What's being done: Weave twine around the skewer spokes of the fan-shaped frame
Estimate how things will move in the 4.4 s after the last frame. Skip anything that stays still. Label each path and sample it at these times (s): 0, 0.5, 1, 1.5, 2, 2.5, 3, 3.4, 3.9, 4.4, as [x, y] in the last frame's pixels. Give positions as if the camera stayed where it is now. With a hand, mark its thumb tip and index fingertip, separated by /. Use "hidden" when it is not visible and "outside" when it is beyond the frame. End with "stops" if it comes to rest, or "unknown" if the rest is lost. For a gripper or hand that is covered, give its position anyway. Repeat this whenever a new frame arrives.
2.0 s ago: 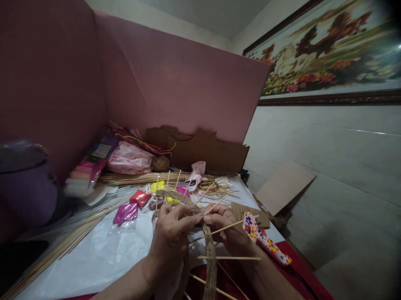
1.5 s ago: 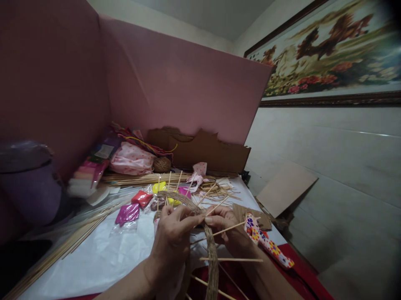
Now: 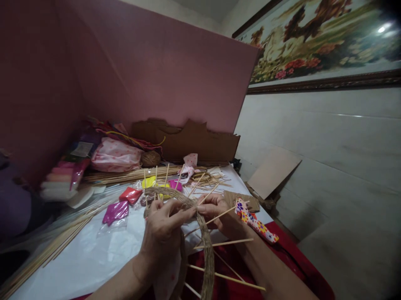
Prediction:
fan-shaped skewer and twine frame: [183, 235] [183, 237] [184, 239] [185, 238] [175, 237] [172, 239] [173, 240] [174, 240] [176, 241] [178, 242]
left hand: [178, 214]/[197, 211] [180, 213]/[197, 210] [180, 211]/[188, 215] [180, 211]/[187, 215] [170, 204]/[174, 203] [168, 204]/[173, 203] [167, 205]/[174, 206] [168, 205]/[174, 206] [175, 208]/[178, 212] [182, 217]/[186, 219]

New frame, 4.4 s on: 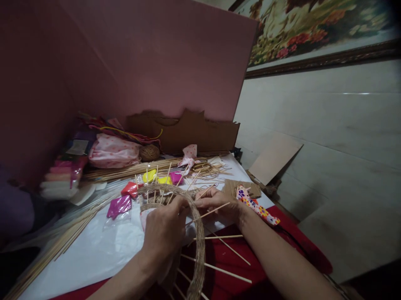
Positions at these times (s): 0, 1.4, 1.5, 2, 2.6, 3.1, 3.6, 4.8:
left hand: [183, 207]/[187, 208] [188, 209]/[191, 211] [189, 209]/[191, 211] [191, 209]/[195, 201] [184, 209]/[191, 208] [183, 205]/[189, 209] [183, 206]/[189, 207] [177, 205]/[190, 205]
right hand: [196, 205]/[199, 209] [196, 208]/[197, 206] [197, 206]/[196, 207] [200, 205]/[197, 208] [200, 203]/[194, 204] [199, 203]/[192, 202] [200, 203]/[192, 204] [233, 182]/[234, 188]

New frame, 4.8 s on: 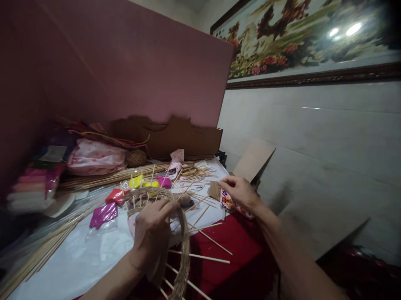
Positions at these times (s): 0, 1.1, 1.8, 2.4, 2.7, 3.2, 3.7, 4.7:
floral-patterned hot glue gun: [232, 203] [244, 190] [202, 193] [197, 194] [197, 193] [198, 193] [198, 194] [199, 199]
left hand: [166, 209]/[178, 208] [168, 209]/[179, 210] [173, 210]/[179, 213] stops
right hand: [217, 184]/[218, 189] [242, 197]/[237, 206] [197, 197]/[210, 218] [192, 199]/[207, 218] [192, 199]/[206, 216] [193, 200]/[204, 215] [194, 201]/[208, 218] [199, 212]/[205, 227]

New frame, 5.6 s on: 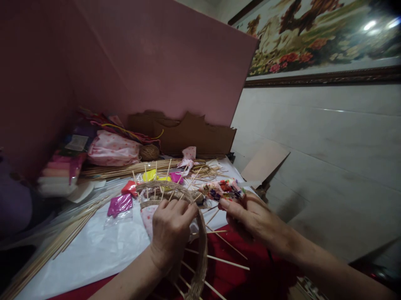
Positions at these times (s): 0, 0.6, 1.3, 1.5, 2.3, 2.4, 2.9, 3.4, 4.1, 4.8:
floral-patterned hot glue gun: [226, 193] [244, 196] [238, 195] [237, 193] [249, 202] stops
left hand: [191, 208]/[196, 211] [187, 206]/[194, 208] [182, 204]/[192, 204] [181, 205]/[192, 204] [186, 200]/[189, 197] [187, 201]/[189, 199] [189, 202]/[191, 206] [190, 204]/[195, 209] stops
right hand: [226, 204]/[231, 226] [251, 199]/[244, 193] [246, 201]/[240, 192] [244, 198]/[238, 189] [198, 204]/[200, 203] [198, 203]/[200, 203] [199, 200]/[200, 203] stops

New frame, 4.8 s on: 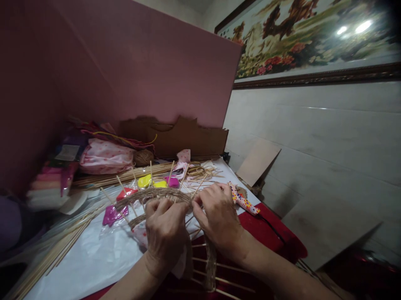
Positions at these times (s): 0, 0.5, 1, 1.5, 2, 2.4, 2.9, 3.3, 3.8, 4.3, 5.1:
left hand: [185, 205]/[190, 211] [187, 207]/[195, 202] [186, 205]/[190, 205] [187, 205]/[191, 202] [185, 205]/[188, 198] [186, 205]/[189, 199] [187, 205]/[189, 197] [185, 201]/[182, 196] [184, 200]/[180, 194] [185, 200]/[179, 193] [182, 197]/[174, 191]
right hand: [194, 201]/[196, 205] [196, 200]/[198, 206] [198, 200]/[197, 206] [197, 200]/[198, 206] [197, 198]/[198, 205] [197, 198]/[198, 206] [197, 199]/[198, 206] [195, 201]/[195, 207] [193, 202]/[194, 208] [193, 202]/[193, 207] [207, 189]/[208, 196]

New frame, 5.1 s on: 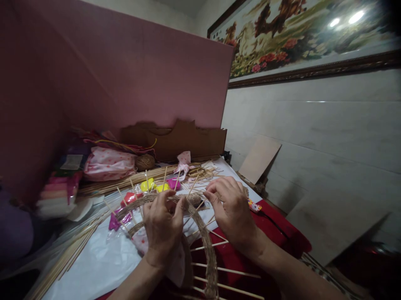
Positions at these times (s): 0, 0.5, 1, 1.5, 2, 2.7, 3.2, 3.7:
fan-shaped skewer and twine frame: [180, 233] [177, 233] [166, 223] [165, 222] [164, 224] [170, 227] [171, 229] [172, 230]
left hand: [183, 199]/[176, 194] [178, 195]/[171, 191] [164, 187]/[155, 184] [161, 185]/[151, 184] [158, 185]/[150, 184] [166, 193]/[166, 192] [169, 196]/[167, 192] [171, 196]/[167, 192]
right hand: [206, 190]/[208, 196] [235, 171]/[239, 179] [202, 174]/[203, 180] [197, 185]/[200, 191] [197, 188]/[205, 199] [194, 191]/[197, 198] stops

